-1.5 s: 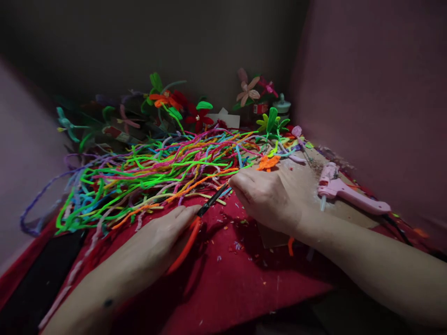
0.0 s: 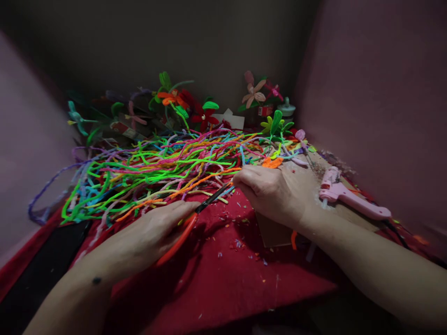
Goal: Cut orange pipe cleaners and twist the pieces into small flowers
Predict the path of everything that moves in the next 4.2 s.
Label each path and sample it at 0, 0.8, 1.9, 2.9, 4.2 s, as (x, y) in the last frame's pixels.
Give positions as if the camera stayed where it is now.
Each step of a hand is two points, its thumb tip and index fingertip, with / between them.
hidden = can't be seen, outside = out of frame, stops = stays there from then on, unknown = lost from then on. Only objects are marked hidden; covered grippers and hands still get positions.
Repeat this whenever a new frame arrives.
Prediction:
scissors with red and yellow handles: (196, 212) (197, 213) (192, 216) (212, 214) (212, 214)
orange pipe cleaner: (294, 239) (294, 239) (271, 200) (269, 221) (215, 180)
left hand: (195, 228)/(208, 212) (196, 220)/(208, 212) (188, 232)/(207, 211) (274, 241)/(290, 240) (218, 171)/(206, 169)
right hand: (242, 181)/(237, 188) (243, 181)/(237, 188) (240, 186)/(243, 182) (250, 161)/(257, 163) (235, 175)/(230, 186)

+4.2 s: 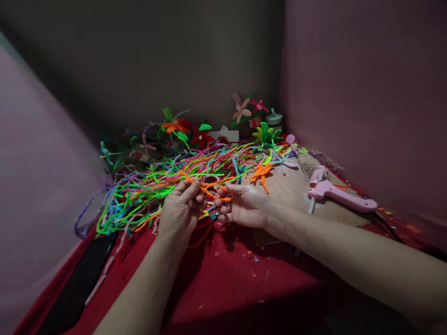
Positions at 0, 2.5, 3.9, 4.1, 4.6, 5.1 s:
orange pipe cleaner: (206, 190) (184, 184) (205, 191) (206, 192) (211, 190) (216, 200)
left hand: (205, 182)/(198, 181) (204, 186)/(205, 193) (216, 190)/(212, 193) (215, 189)/(213, 194) (216, 196)/(216, 193) (213, 202)/(215, 201)
right hand: (225, 184)/(219, 194) (188, 272)/(198, 282) (216, 204)/(214, 207) (215, 204)/(215, 206) (222, 200)/(222, 201) (223, 205)/(227, 207)

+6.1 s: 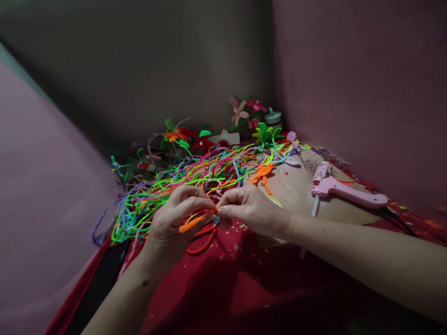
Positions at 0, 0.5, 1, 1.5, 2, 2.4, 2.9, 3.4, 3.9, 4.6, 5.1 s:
orange pipe cleaner: (207, 213) (216, 198) (213, 202) (217, 213) (216, 213) (218, 215) (219, 212) (219, 215) (224, 213) (228, 207) (228, 206)
left hand: (213, 216)/(215, 211) (224, 206)/(217, 209) (213, 203)/(212, 209) (212, 209)/(213, 215) (215, 208)/(216, 211) (215, 209)/(217, 213) (217, 209)/(220, 212) (223, 207)/(221, 207) (222, 205)/(220, 202) (229, 213)/(229, 215) (231, 210)/(231, 219)
right hand: (216, 213)/(218, 219) (223, 207)/(224, 217) (218, 210)/(221, 218) (219, 211)/(223, 221) (220, 218)/(224, 225) (220, 220)/(225, 225) (216, 223)/(228, 227) (221, 218)/(229, 224) (219, 215)/(226, 221) (224, 203)/(227, 200) (223, 200)/(228, 204)

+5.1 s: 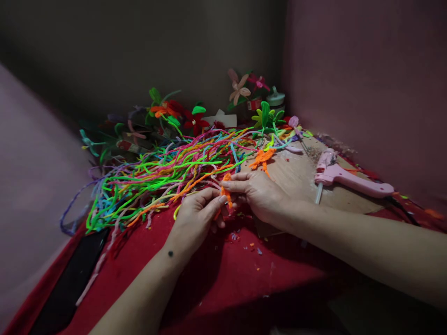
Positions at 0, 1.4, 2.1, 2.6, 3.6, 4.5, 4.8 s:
scissors with red and yellow handles: (177, 213) (177, 213) (177, 213) (177, 213) (177, 213) (177, 213) (206, 210)
orange pipe cleaner: (226, 192) (226, 204) (219, 207) (216, 205) (221, 202) (218, 188) (227, 176)
left hand: (229, 197)/(228, 206) (218, 195)/(215, 200) (214, 193)/(210, 203) (213, 190)/(209, 205) (217, 196)/(218, 201) (211, 190)/(212, 197) (194, 217)/(203, 214)
right hand: (220, 185)/(226, 189) (220, 197)/(219, 200) (219, 212)/(215, 210) (215, 210)/(217, 208) (231, 210)/(221, 206) (220, 191)/(223, 199) (229, 183)/(231, 187)

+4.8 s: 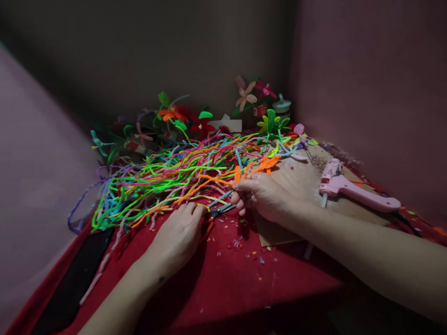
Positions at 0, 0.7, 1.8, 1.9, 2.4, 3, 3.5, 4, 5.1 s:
scissors with red and yellow handles: (210, 215) (196, 203) (202, 208) stops
left hand: (198, 221)/(206, 218) (181, 211)/(192, 193) (188, 215)/(199, 201) (189, 216)/(199, 205) (186, 218)/(197, 200) (181, 217)/(194, 201) (184, 218)/(194, 205) (183, 218)/(193, 203) (188, 220)/(195, 206)

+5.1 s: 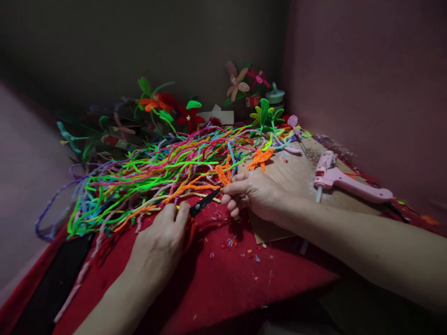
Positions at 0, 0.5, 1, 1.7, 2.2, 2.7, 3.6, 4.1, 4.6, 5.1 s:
scissors with red and yellow handles: (192, 211) (189, 218) (149, 235) stops
orange pipe cleaner: (223, 181) (218, 180) (215, 186) (213, 193) (214, 201) (217, 192) (216, 193) (220, 195) (220, 197) (220, 201)
left hand: (177, 222)/(184, 206) (187, 214)/(193, 203) (208, 190)/(207, 188) (218, 197)/(213, 208) (204, 211)/(217, 199) (213, 203)/(214, 201) (210, 203)/(206, 199) (216, 207)/(217, 207) (220, 210)/(221, 213) (222, 210)/(214, 206)
right hand: (223, 190)/(230, 189) (220, 184)/(224, 187) (219, 193)/(223, 199) (214, 212)/(216, 212) (215, 196)/(213, 205) (213, 198)/(222, 201) (216, 197)/(222, 200) (217, 200)/(225, 201) (218, 202)/(223, 203) (215, 207)/(219, 208)

